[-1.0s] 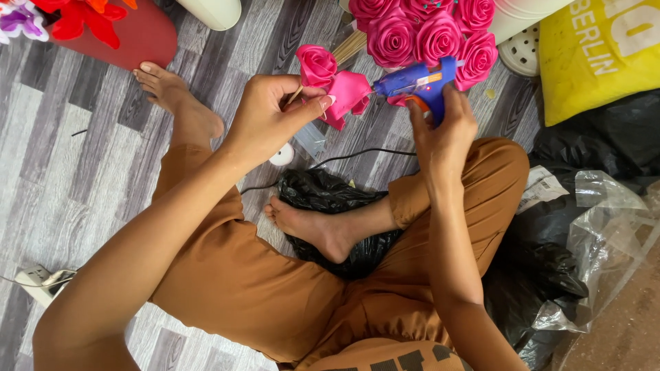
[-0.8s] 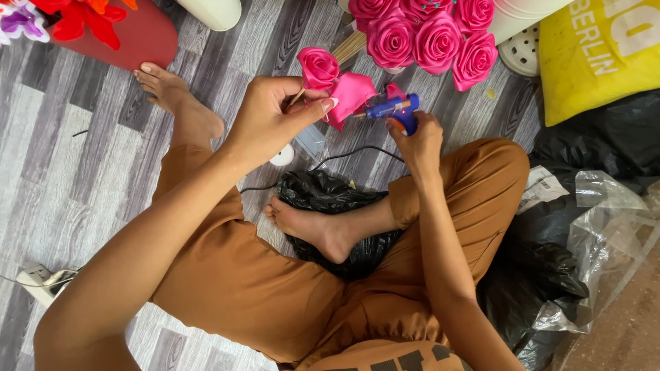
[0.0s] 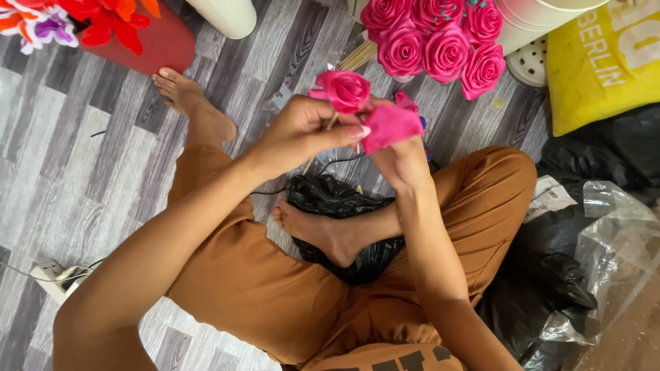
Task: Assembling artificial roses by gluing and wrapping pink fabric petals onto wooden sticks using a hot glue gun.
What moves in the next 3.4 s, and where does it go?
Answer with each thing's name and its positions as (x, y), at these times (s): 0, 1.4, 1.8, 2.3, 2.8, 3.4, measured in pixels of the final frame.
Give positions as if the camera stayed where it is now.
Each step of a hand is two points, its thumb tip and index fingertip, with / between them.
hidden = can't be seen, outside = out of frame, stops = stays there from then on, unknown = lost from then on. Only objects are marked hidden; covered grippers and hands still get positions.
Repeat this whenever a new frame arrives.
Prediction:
pink fabric rose on a wooden stick: (346, 92) (370, 132) (376, 152) (377, 164) (383, 189) (384, 197)
pink fabric petal: (392, 127) (383, 183) (383, 198) (376, 209) (375, 220) (373, 226)
left hand: (362, 137)/(368, 132) (377, 194)/(397, 156) (374, 196)/(394, 151) (378, 181)/(395, 162) (378, 169)/(368, 187) (375, 174)/(369, 190)
right hand: (378, 127)/(364, 111) (408, 177)/(417, 175) (416, 187)/(430, 190) (406, 201)/(424, 201) (406, 206)/(425, 209) (414, 223)/(430, 211)

